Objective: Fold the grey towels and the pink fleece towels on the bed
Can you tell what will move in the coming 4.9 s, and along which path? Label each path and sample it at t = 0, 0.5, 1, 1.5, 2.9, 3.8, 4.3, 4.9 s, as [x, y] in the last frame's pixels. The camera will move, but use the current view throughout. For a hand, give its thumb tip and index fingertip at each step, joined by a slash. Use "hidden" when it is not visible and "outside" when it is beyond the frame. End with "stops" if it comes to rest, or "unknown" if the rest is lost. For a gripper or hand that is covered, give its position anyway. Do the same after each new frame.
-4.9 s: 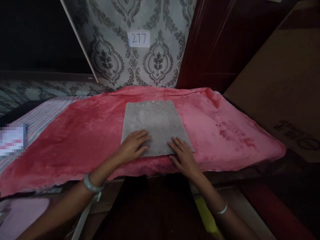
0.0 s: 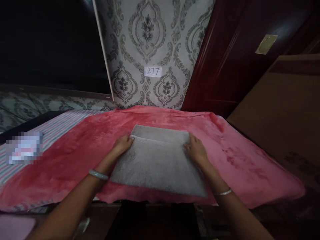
grey towel: [159, 160] [155, 153] [155, 153] [155, 153] [155, 153] [155, 153] [155, 153] [154, 157]
left hand: [132, 137]/[130, 131] [147, 141]/[144, 133] [147, 140]/[145, 132] [149, 138]/[146, 130] [127, 141]/[130, 140] unknown
right hand: [185, 144]/[188, 134] [156, 143]/[159, 135] [177, 135]/[183, 131] [166, 140]/[168, 134] [167, 162]/[166, 150] unknown

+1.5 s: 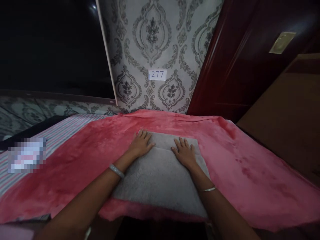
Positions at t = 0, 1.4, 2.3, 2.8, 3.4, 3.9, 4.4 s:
grey towel: [161, 170] [161, 170] [161, 170] [161, 170] [160, 170] [191, 137] [173, 170]
left hand: [153, 145]/[151, 135] [131, 149]/[133, 146] unknown
right hand: [172, 147]/[174, 140] [173, 173]/[172, 158] unknown

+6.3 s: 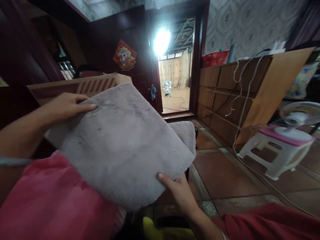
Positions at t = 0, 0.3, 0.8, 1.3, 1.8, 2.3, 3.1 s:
grey towel: [125, 143] [157, 131] [161, 143] [165, 146] [172, 147] [172, 145] [171, 144]
left hand: [106, 97]/[98, 102] [143, 92]/[140, 93] [153, 105]/[152, 106] [159, 109]/[159, 109] [152, 121]/[153, 117] [144, 138]/[136, 127] [143, 136]/[140, 128]
right hand: [159, 174]/[157, 163] [180, 150]/[179, 145] [179, 151]/[181, 148] [181, 153]/[184, 149] [182, 152]/[188, 147] [206, 139]/[203, 134] [192, 124]/[192, 121]

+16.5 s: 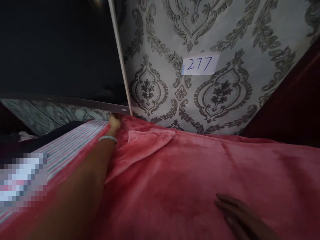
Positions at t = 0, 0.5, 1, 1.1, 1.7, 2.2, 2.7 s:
pink fleece towel: [195, 183] [192, 188] [193, 187] [193, 187] [189, 193] [196, 217] outside
left hand: [118, 118]/[115, 114] [126, 128]/[124, 128] unknown

